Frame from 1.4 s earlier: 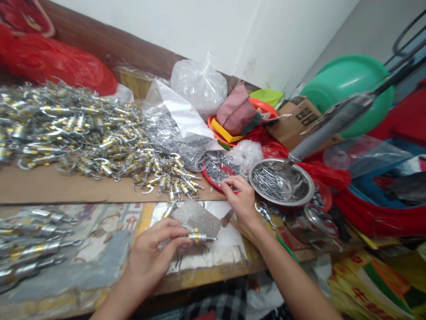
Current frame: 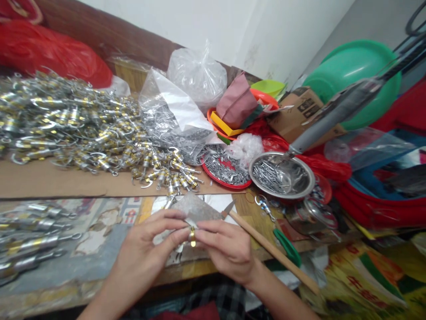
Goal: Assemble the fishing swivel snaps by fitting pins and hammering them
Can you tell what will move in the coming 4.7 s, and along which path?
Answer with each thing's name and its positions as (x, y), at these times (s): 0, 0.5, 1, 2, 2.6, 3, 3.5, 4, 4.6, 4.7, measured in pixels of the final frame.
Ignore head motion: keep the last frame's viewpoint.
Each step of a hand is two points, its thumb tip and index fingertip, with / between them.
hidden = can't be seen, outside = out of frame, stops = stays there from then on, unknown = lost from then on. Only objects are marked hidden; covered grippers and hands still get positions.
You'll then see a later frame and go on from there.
silver swivel hook with brass bands: (192, 236) (200, 233) (195, 235) (194, 233) (193, 232) (194, 233) (189, 228) (196, 234) stops
small hammer with wooden handle: (266, 244) (266, 244) (266, 244) (266, 244) (266, 244) (266, 244) (266, 244) (261, 239) (257, 244) (255, 245)
left hand: (188, 231)/(191, 233) (192, 230)/(176, 204) (189, 228)/(170, 199) (190, 228)/(171, 198) (191, 227)/(171, 198) (190, 229)/(172, 199) (190, 228)/(185, 207) (189, 230)/(193, 222) (191, 227)/(170, 197) (191, 227)/(170, 197)
right hand: (207, 240)/(194, 236) (225, 187)/(219, 187) (230, 174)/(223, 172) (220, 228)/(200, 219) (201, 219)/(204, 196) (203, 216)/(197, 218) (203, 240)/(189, 228) (246, 227)/(243, 218) (235, 240)/(212, 218) (235, 242)/(214, 219)

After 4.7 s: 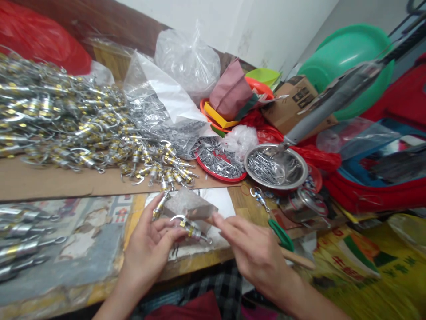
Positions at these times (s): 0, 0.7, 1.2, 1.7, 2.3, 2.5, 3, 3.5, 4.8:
silver swivel hook with brass bands: (191, 230) (188, 226) (192, 217) (194, 216) (187, 214) (192, 218) (187, 221) (185, 225) (185, 225)
small hammer with wooden handle: (252, 238) (260, 229) stops
left hand: (185, 225)/(162, 195) (178, 213)/(179, 214) (181, 211)/(182, 214) (181, 215)/(184, 203) (180, 217)/(186, 210) (179, 216)/(184, 215) (183, 217)/(185, 223) (179, 218)/(181, 205) (180, 220)/(156, 191)
right hand: (231, 236)/(209, 215) (215, 177)/(211, 171) (218, 169)/(213, 170) (202, 186)/(206, 173) (184, 210)/(195, 192) (187, 222)/(195, 200) (202, 237)/(189, 232) (195, 240)/(180, 227) (191, 210)/(185, 215)

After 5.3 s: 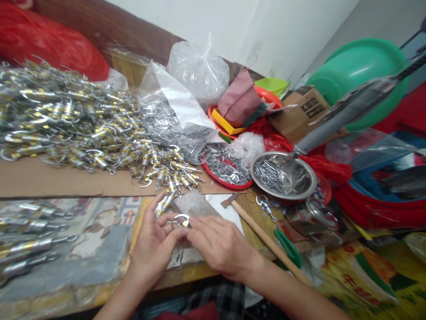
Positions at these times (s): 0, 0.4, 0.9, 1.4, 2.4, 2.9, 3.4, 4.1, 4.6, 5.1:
silver swivel hook with brass bands: (185, 223) (194, 232) (192, 229) (193, 231) (203, 231) (196, 236) (197, 238) (195, 235) stops
small hammer with wooden handle: (265, 237) (266, 239) (263, 227) (255, 246) (268, 244) stops
left hand: (187, 224)/(165, 192) (188, 225)/(165, 193) (188, 224)/(166, 191) (189, 223)/(167, 191) (192, 231)/(195, 231) (195, 238)/(203, 233) (190, 234)/(193, 240) (197, 232)/(181, 197) stops
right hand: (191, 239)/(187, 237) (243, 221)/(234, 206) (249, 228)/(244, 206) (240, 238)/(228, 217) (231, 177)/(227, 176) (200, 233)/(198, 239) (210, 257)/(194, 250) (232, 176)/(229, 177) (234, 172)/(232, 172) (199, 220)/(189, 213)

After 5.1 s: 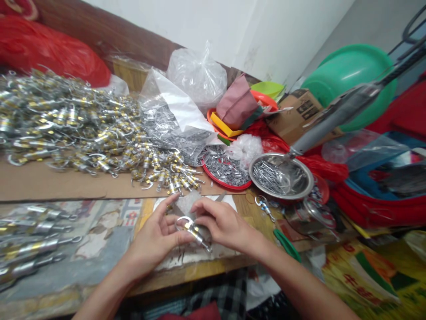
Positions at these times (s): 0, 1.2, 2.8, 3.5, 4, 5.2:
silver swivel hook with brass bands: (194, 231) (194, 233) hidden (66, 231) stops
silver swivel hook with brass bands: (168, 205) (168, 205) (168, 205) (191, 221) (187, 226) (195, 231)
small hammer with wooden handle: (264, 239) (264, 239) (252, 234) (260, 240) stops
left hand: (195, 234)/(180, 196) (196, 232)/(180, 195) (140, 212)/(137, 205) (186, 223)/(189, 215) (190, 227)/(198, 216) (192, 230)/(186, 214)
right hand: (200, 220)/(189, 214) (213, 212)/(213, 211) (235, 206)/(228, 199) (230, 173)/(226, 173) (197, 225)/(183, 230) (197, 241)/(190, 232)

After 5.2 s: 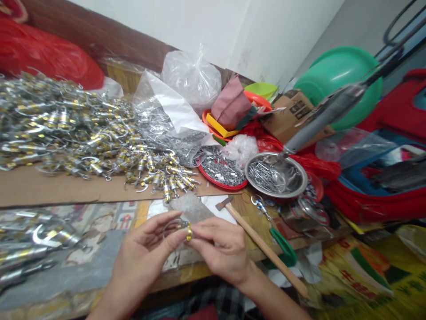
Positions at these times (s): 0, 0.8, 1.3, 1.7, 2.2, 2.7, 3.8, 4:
small hammer with wooden handle: (262, 244) (262, 244) (262, 244) (262, 244) (262, 244) (262, 244) (250, 251) (252, 236)
left hand: (186, 231)/(181, 215) (189, 228)/(179, 198) (187, 231)/(175, 199) (188, 231)/(175, 198) (187, 232)/(176, 199) (188, 232)/(177, 198) (190, 228)/(174, 197) (187, 228)/(186, 222)
right hand: (191, 242)/(184, 233) (229, 176)/(222, 174) (198, 221)/(190, 210) (204, 228)/(189, 222) (196, 225)/(182, 213) (188, 221)/(178, 207) (237, 242)/(224, 221) (237, 227)/(232, 213)

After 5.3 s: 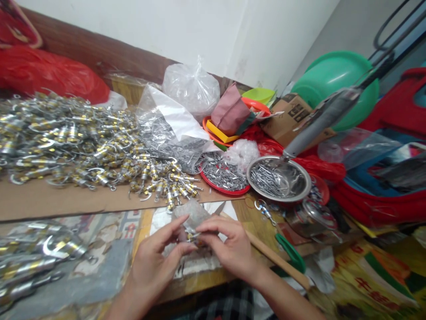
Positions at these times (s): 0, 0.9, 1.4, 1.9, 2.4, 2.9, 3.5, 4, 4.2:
silver swivel hook with brass bands: (190, 236) (193, 244) (196, 248) (193, 244) stops
small hammer with wooden handle: (263, 248) (263, 248) (263, 248) (263, 248) (263, 248) (263, 248) (263, 248) (263, 248) (251, 241)
left hand: (191, 239)/(190, 215) (192, 244)/(191, 233) (194, 240)/(184, 212) (191, 240)/(181, 211) stops
right hand: (201, 233)/(193, 234) (202, 253)/(192, 247) (231, 183)/(226, 180) (217, 198)/(213, 199) (194, 234)/(185, 237) (194, 233)/(189, 231) (193, 231)/(188, 235) (225, 221)/(220, 212) (239, 233)/(237, 221)

